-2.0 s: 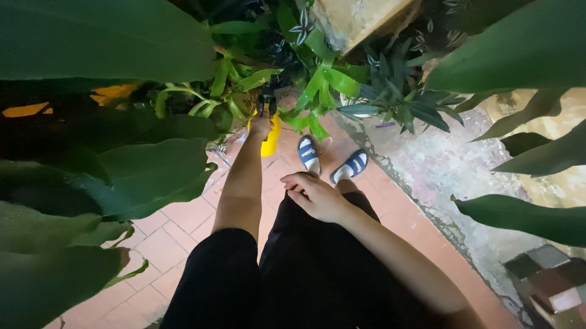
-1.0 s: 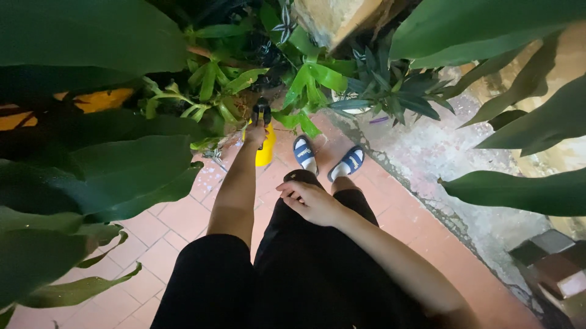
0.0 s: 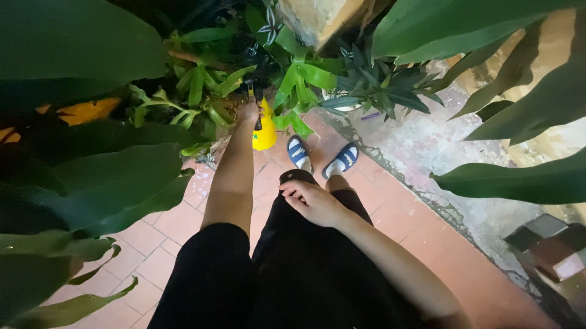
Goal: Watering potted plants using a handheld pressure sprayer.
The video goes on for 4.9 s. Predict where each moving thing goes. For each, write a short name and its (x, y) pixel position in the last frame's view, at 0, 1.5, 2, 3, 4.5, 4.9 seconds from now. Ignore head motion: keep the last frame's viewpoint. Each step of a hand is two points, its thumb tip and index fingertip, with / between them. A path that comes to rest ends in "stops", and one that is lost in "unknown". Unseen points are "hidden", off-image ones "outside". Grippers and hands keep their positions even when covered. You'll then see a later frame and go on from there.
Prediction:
yellow pressure sprayer: (262, 124) (263, 128) (262, 124) (247, 130) (227, 116) (242, 118)
left hand: (252, 93)/(260, 103) (256, 103)/(262, 110) (254, 103)/(260, 110) (224, 126)/(233, 126) (198, 108)/(212, 109) (220, 96)/(232, 102)

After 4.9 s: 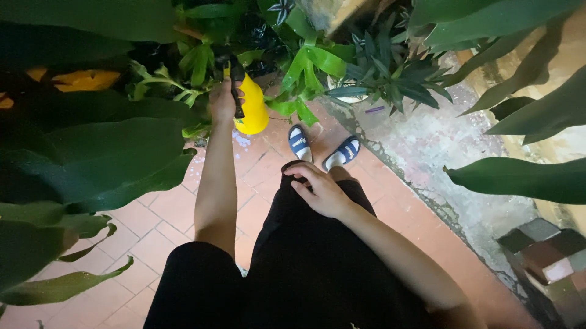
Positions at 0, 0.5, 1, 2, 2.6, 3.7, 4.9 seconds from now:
yellow pressure sprayer: (247, 102) (260, 109) (260, 104) (333, 128) (323, 136) (328, 140) (377, 147)
left hand: (226, 77)/(238, 85) (253, 80)/(260, 90) (257, 76)/(262, 87) (351, 128)/(349, 138) (341, 141)/(337, 144) (344, 160)/(341, 146) (308, 162)/(310, 159)
right hand: (293, 185)/(287, 173) (295, 186)/(288, 176) (296, 184)/(291, 174) (344, 169)/(339, 161) (352, 162)/(347, 155) (348, 154)/(343, 151) (402, 138)/(397, 139)

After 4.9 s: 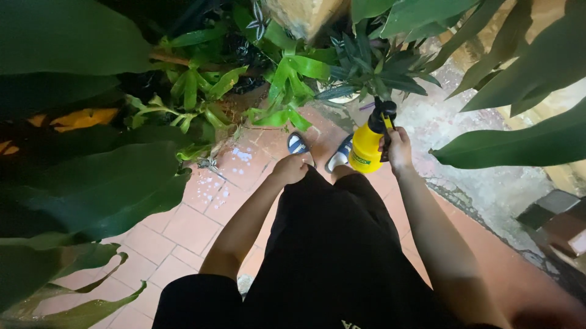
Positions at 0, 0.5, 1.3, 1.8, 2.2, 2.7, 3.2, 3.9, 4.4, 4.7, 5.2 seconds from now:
yellow pressure sprayer: (369, 141) (368, 141) (369, 153) (375, 153) (377, 154) (385, 150) (389, 122) (400, 114) (400, 103) (402, 100) (390, 110)
left hand: (305, 166)/(306, 163) (298, 164)/(300, 158) (308, 156)/(309, 152) (329, 146)/(333, 142) (324, 151)/(327, 146) (320, 154)/(322, 148) (306, 151)/(308, 146) (279, 155)/(280, 152) (277, 155)/(278, 153) (275, 155)/(276, 154) (272, 155)/(273, 154)
right hand: (391, 128)/(387, 131) (386, 125)/(382, 128) (387, 144)/(383, 147) (396, 151)/(391, 153) (401, 151)/(396, 153) (410, 149)/(400, 153) (410, 103)/(403, 106) (417, 75)/(410, 83) (414, 61)/(407, 71) (409, 57)/(402, 67) (393, 61)/(386, 78)

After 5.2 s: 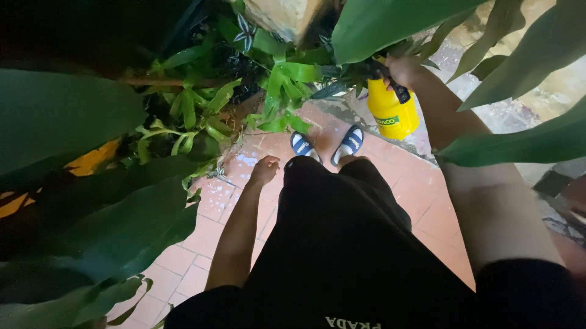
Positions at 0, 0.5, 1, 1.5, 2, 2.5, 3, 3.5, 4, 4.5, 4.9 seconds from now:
yellow pressure sprayer: (390, 103) (384, 116) (377, 119) (370, 107) (373, 138) (392, 161) (431, 213) (534, 288) outside outside outside
left hand: (277, 162)/(278, 160) (279, 163)/(280, 159) (277, 166)/(279, 163) (276, 167)/(278, 165) (278, 166)/(280, 164) (298, 166)/(299, 163) (412, 191)/(417, 188) (560, 309)/(563, 284) outside outside outside
right hand: (387, 54)/(382, 71) (376, 77)/(372, 86) (374, 82)/(368, 83) (374, 74)/(370, 76) (379, 116)/(377, 116) (411, 153)/(405, 149) (450, 206)/(442, 209) (506, 284)/(516, 277) outside outside outside

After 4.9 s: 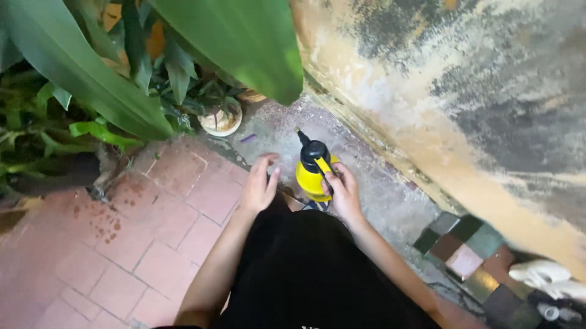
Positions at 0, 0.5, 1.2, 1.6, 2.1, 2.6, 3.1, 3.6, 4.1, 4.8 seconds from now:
yellow pressure sprayer: (314, 173) (318, 113) (331, 62) (322, 38) (300, 61) (301, 62) (345, 23) outside outside outside
left hand: (278, 169)/(276, 155) (295, 153)/(294, 147) (303, 104)/(304, 100) (282, 90)/(281, 84) (270, 116)/(279, 106) (264, 130)/(271, 124) (274, 95)/(286, 85) (301, 74)/(301, 68) (278, 81)/(279, 78) (227, 87)/(222, 71)
right hand: (328, 171)/(326, 172) (338, 110)/(334, 111) (342, 54)/(341, 60) (358, 24)/(349, 31) (324, 46)/(321, 55) (331, 50)/(325, 58) outside outside outside outside

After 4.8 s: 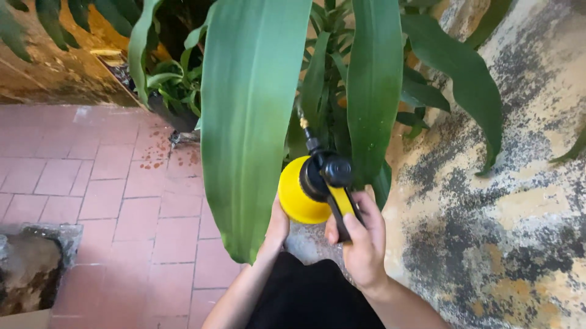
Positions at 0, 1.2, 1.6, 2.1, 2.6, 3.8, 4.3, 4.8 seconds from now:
yellow pressure sprayer: (311, 186) (301, 190) (346, 181) (438, 225) (492, 269) (365, 255) (359, 254) (354, 235)
left hand: (281, 188)/(291, 176) (262, 194)/(259, 183) (285, 167)/(291, 166) (342, 224)/(331, 179) (382, 242)/(377, 184) (376, 251)/(371, 229) (363, 250)/(360, 230) (327, 246)/(330, 231)
right hand: (349, 212)/(341, 200) (336, 218)/(329, 208) (424, 243)/(406, 203) outside outside (349, 286)/(357, 279) (359, 273)/(352, 275) (366, 230)/(358, 235)

